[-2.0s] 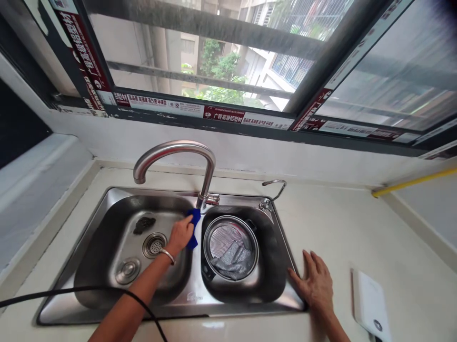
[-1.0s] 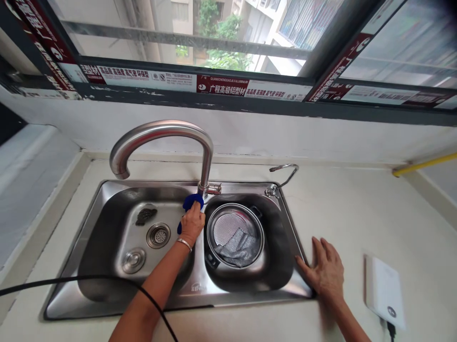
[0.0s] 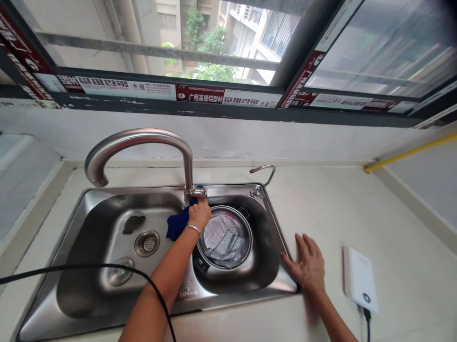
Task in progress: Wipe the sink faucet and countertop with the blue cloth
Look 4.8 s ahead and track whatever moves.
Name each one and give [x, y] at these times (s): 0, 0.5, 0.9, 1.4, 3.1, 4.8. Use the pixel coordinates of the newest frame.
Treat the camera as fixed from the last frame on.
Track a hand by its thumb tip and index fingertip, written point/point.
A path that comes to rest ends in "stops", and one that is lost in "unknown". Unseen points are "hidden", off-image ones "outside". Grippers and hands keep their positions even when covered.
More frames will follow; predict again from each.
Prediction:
blue cloth: [179, 222] [180, 213] [181, 204] [181, 202] [146, 241] [232, 166]

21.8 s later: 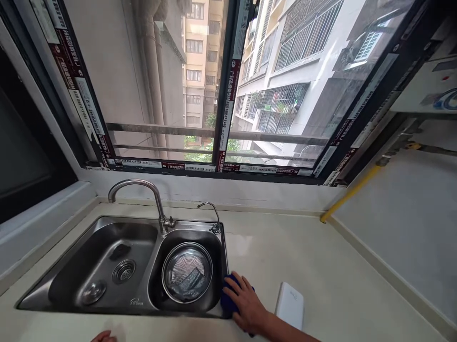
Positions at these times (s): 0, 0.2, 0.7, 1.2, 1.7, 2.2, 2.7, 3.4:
blue cloth: [230, 298] [228, 267] [223, 229] [227, 251] [228, 295] [202, 319] [132, 321] [153, 255]
right hand: [240, 319]/[222, 290] [230, 284]/[221, 264] [223, 238]/[219, 228] [224, 264]/[219, 253] [225, 314]/[221, 297] [194, 327]/[195, 309] [124, 323]/[124, 306] [152, 258]/[146, 246]

